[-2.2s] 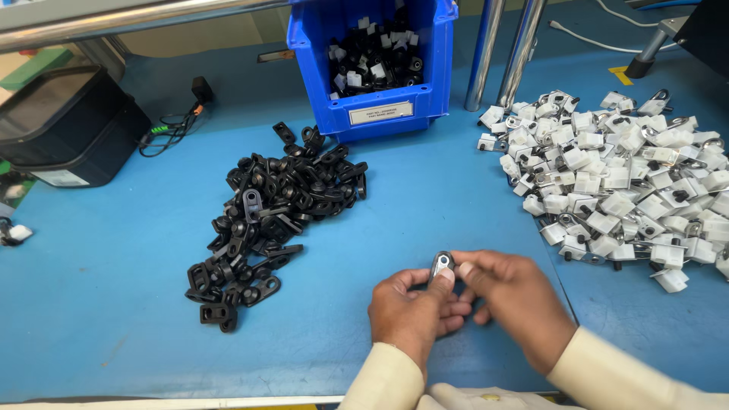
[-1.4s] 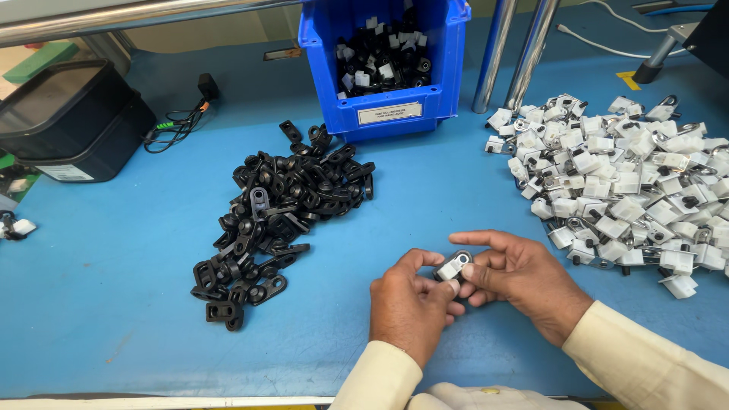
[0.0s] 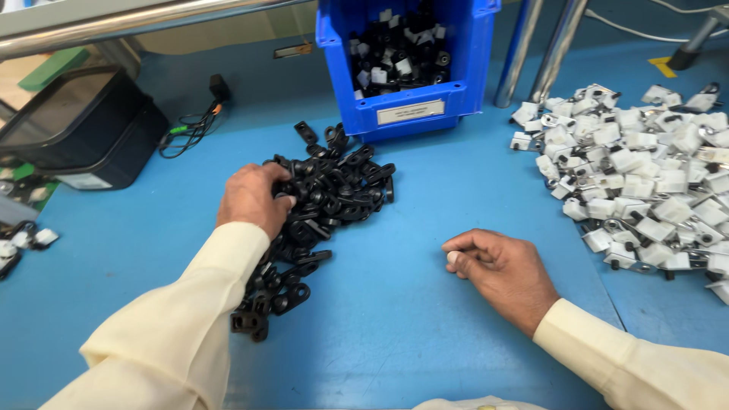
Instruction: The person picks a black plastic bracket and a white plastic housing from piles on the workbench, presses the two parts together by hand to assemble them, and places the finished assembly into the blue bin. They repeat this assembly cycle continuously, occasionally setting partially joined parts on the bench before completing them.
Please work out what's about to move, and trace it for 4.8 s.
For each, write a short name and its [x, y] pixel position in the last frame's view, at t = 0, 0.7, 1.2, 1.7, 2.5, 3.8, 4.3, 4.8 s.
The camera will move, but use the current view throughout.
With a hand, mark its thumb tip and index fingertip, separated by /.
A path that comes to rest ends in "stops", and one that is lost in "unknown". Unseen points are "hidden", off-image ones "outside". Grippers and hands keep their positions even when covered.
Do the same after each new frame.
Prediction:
black plastic bracket: hidden [405, 253] [444, 297] [455, 311] [446, 315] [484, 302] [479, 296] [470, 295]
white plastic housing with metal tab: hidden hidden hidden [547, 241] [537, 279] [489, 281] [486, 271] [480, 281]
left hand: [290, 202]/[284, 176] [396, 265]/[391, 241] [434, 283]/[432, 278] [449, 299]/[446, 299] [437, 306]/[430, 304] [478, 294]/[459, 304] [461, 285]/[467, 302] [455, 286]/[466, 297]
right hand: [456, 259]/[445, 251] [421, 259]/[410, 247] [528, 259]/[529, 238] [581, 221]/[584, 182] [532, 283]/[536, 264] [486, 293]/[488, 264] [485, 288]/[488, 258] [479, 293]/[477, 269]

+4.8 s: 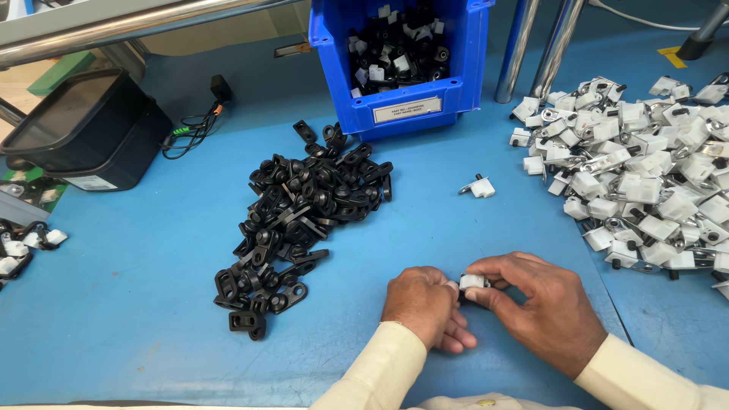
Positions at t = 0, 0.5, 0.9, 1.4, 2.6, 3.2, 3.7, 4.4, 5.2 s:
black plastic bracket: [465, 295] [462, 298] [455, 285] [472, 296] [480, 306] [444, 298] [462, 301] [460, 280] [458, 274]
white plastic housing with metal tab: [472, 282] [466, 286] [465, 277] [466, 273] [473, 289] [441, 294] [459, 295] [455, 281] [455, 273]
left hand: [450, 286]/[461, 298] [449, 280]/[453, 294] [494, 300]/[463, 318] [466, 286]/[466, 307] [477, 299]/[473, 311] [454, 306]/[441, 306] [468, 311]/[450, 285] [463, 294]/[453, 263] [468, 288]/[458, 265]
right hand: [472, 294]/[470, 269] [464, 297]/[459, 265] [467, 280]/[461, 268] [468, 274]/[461, 265] [464, 276]/[475, 283] [469, 259]/[468, 288] [464, 279]/[478, 306] [488, 272]/[479, 290] [476, 274]/[475, 295]

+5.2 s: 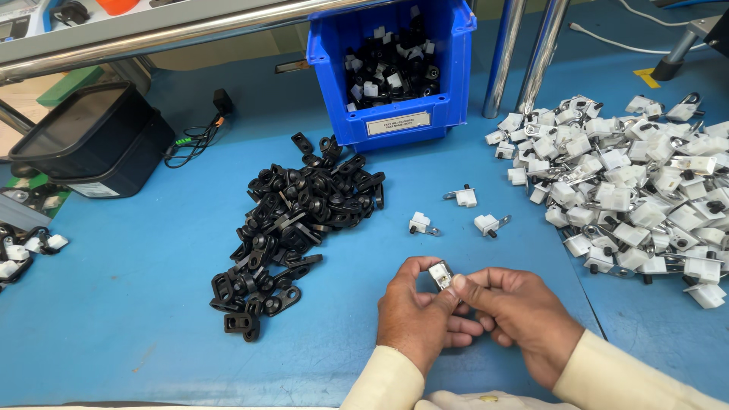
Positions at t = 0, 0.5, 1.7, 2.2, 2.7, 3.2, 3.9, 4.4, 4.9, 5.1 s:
black plastic bracket: [443, 277] [445, 276] [467, 274] [467, 271] [469, 279] [469, 285] [478, 277] [471, 278] [405, 201] hidden
white plastic housing with metal tab: [440, 274] [442, 275] [464, 268] [467, 270] [474, 277] [472, 287] [474, 274] [471, 274] [411, 197] hidden
left hand: [452, 289]/[443, 268] [455, 285]/[438, 265] [456, 271]/[470, 281] [465, 277]/[464, 282] [479, 282]/[473, 289] [484, 288]/[472, 293] [472, 275]/[473, 287] [473, 291]/[466, 277] [417, 302]/[394, 276] [382, 309]/[381, 298]
right hand: [459, 276]/[460, 297] [462, 276]/[460, 296] [482, 256]/[480, 284] [489, 258]/[477, 281] [489, 256]/[483, 284] [481, 255]/[481, 279] [493, 288]/[473, 259] [493, 270]/[479, 260] [425, 196]/[418, 202] [439, 147]/[431, 140]

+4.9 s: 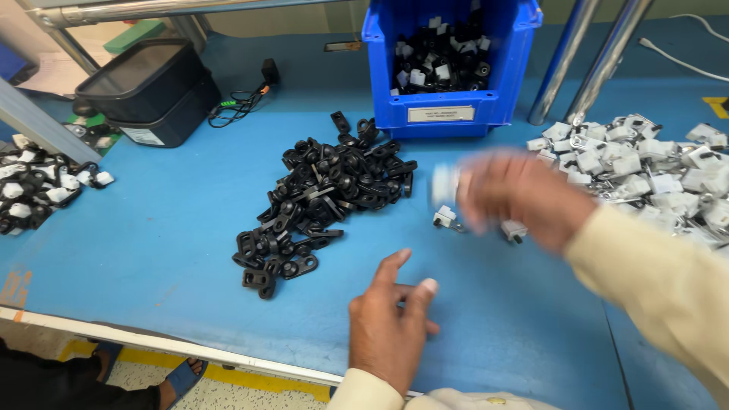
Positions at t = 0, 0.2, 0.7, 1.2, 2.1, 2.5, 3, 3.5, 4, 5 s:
black plastic bracket: hidden hidden hidden hidden [437, 282] [498, 290] [494, 303] [484, 298] [484, 298] [478, 282]
white plastic housing with metal tab: [445, 216] [445, 216] [450, 244] [489, 273] [496, 269] [502, 265] [492, 278] [493, 290] [491, 289] [486, 278]
left hand: [433, 288]/[413, 260] [396, 289]/[397, 280] [331, 194]/[331, 181] [372, 176]/[366, 162] [432, 274]/[421, 269] [491, 277]/[474, 281] [480, 291]/[473, 300] [473, 280]/[476, 301] [473, 284]/[475, 299] [508, 296]/[479, 314]
right hand: [459, 185]/[451, 191] [481, 140]/[474, 132] [437, 256]/[434, 230] [481, 281]/[481, 259] [494, 278]/[497, 255] [500, 275]/[503, 255] [491, 289]/[496, 261] [499, 305]/[500, 283] [494, 298]/[493, 271] [487, 280]/[481, 266]

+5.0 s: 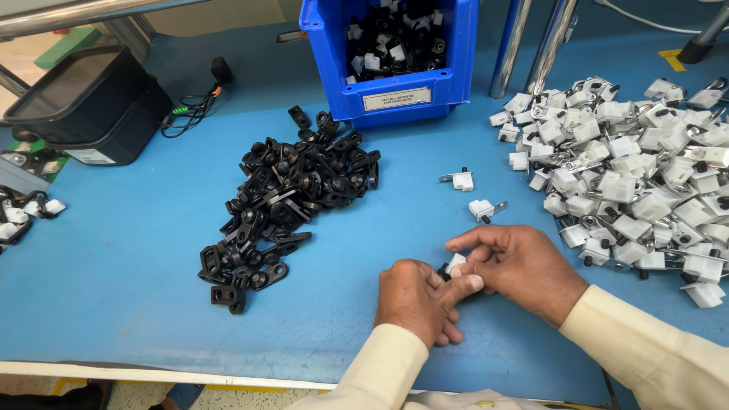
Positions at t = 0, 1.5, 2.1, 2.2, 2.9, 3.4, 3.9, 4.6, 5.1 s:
black plastic bracket: [445, 272] [463, 288] [455, 289] [448, 281] [446, 291] [452, 294] [435, 277] [435, 274] [431, 263]
white plastic housing with metal tab: [457, 264] [457, 269] [454, 276] [454, 275] [448, 273] [451, 277] [441, 273] [435, 270] [425, 258]
left hand: [476, 282]/[450, 304] [452, 273]/[460, 298] [461, 285]/[459, 303] [467, 288]/[457, 307] [432, 273]/[440, 286] [451, 285]/[458, 299] [455, 289]/[436, 297] [443, 287]/[432, 267] [431, 271]/[421, 251]
right hand: [456, 268]/[449, 253] [454, 265]/[452, 257] [448, 265]/[450, 270] [448, 265]/[451, 267] [445, 270]/[448, 258] [451, 263]/[452, 271] [445, 257]/[447, 266] [449, 263]/[451, 282] [456, 256]/[447, 270]

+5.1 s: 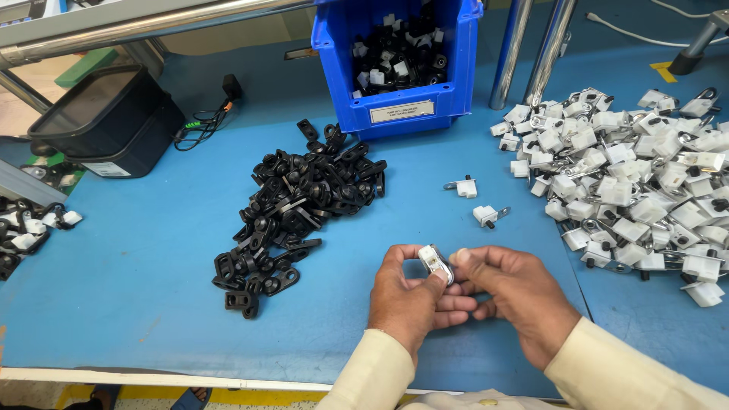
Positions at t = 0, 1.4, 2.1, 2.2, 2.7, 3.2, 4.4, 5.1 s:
black plastic bracket: [439, 265] [461, 270] [433, 246] [436, 248] [426, 259] [413, 273] [413, 265] [420, 266]
white plastic housing with metal tab: [433, 261] [457, 268] [438, 247] [435, 248] [430, 258] [420, 271] stops
left hand: [439, 272]/[429, 254] [450, 255]/[450, 260] [433, 246]/[435, 250] [423, 249]/[433, 260] [421, 258]/[424, 272] [415, 274]/[417, 286] [407, 266]/[413, 283] [409, 265]/[414, 283]
right hand: [463, 258]/[454, 272] [464, 251]/[468, 266] [455, 237]/[445, 251] [458, 243]/[445, 260] [448, 245]/[437, 267] [434, 257]/[432, 276] [437, 258]/[434, 279] [447, 249]/[435, 278]

